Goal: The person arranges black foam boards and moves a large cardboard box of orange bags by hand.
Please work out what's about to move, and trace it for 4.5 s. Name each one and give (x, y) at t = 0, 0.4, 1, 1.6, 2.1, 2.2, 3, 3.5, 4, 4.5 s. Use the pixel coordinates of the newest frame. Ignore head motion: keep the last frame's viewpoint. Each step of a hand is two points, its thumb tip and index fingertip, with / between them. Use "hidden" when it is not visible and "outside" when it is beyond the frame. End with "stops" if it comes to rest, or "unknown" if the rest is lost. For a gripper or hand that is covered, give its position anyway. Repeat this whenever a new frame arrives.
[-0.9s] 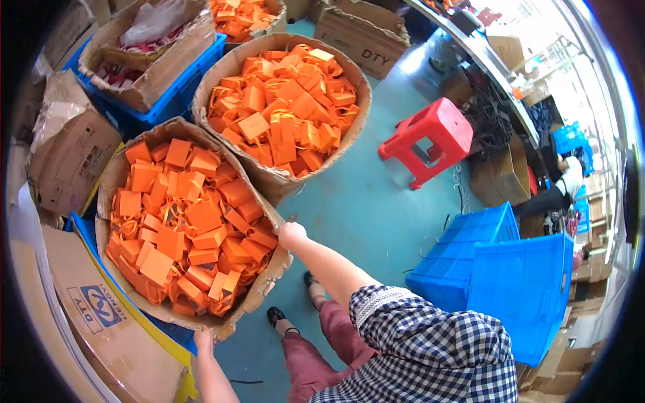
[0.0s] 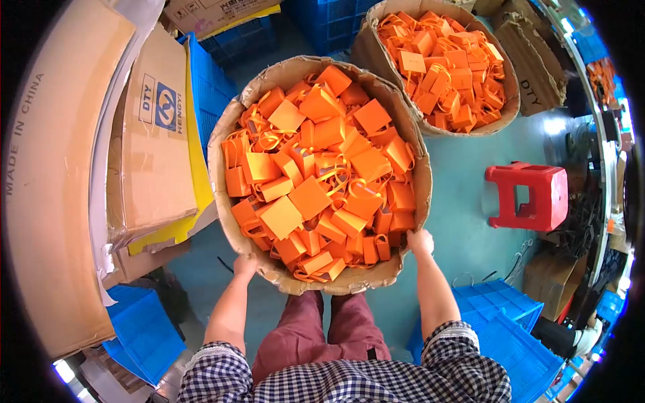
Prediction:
large cardboard box of orange bags: (319, 176) (317, 198) (341, 271) (393, 341) (358, 336) (353, 334) (333, 299) (324, 261) (412, 174) (511, 170)
left hand: (255, 251)/(252, 259) (241, 259)/(236, 267) (219, 294)/(220, 296) (184, 304)/(178, 293) (192, 272)/(192, 263) (193, 271)/(195, 265) (210, 221)/(211, 223) (233, 172)/(230, 178) (332, 100)/(325, 102) (485, 79)/(475, 82)
right hand: (405, 231)/(416, 234) (427, 249)/(429, 254) (462, 322)/(460, 325) (454, 387)/(451, 385) (411, 393)/(409, 390) (408, 390)/(407, 387) (377, 383)/(377, 380) (347, 369)/(347, 366) (345, 334)/(366, 340) (395, 327)/(404, 332)

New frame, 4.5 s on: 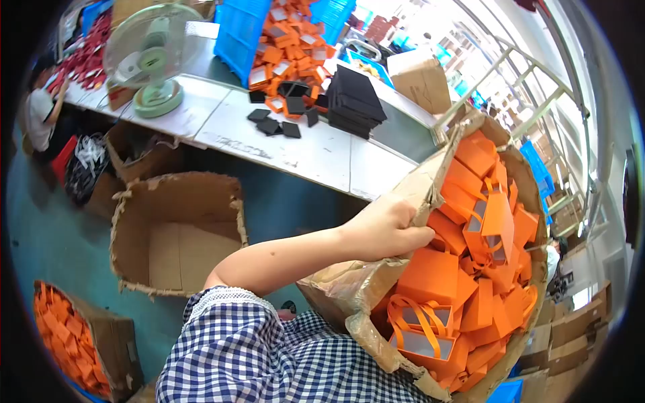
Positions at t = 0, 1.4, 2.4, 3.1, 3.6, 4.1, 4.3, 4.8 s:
large cardboard box of orange bags: (443, 267) (472, 121) (460, 141) (438, 108) (429, 107) (427, 109) (422, 112) (418, 115)
left hand: (427, 238)/(404, 242) (394, 84)/(392, 85) (422, 148)/(411, 137) (436, 131)/(413, 106) (419, 116)/(401, 96) (399, 107)/(393, 96) (376, 121)/(377, 112) (367, 120)/(363, 120)
right hand: (465, 401)/(468, 394) (525, 168)/(521, 171) (488, 186)/(477, 187) (483, 164)/(474, 162) (464, 148)/(457, 148) (455, 146)/(448, 146) (454, 144)/(450, 143) (457, 141)/(457, 143)

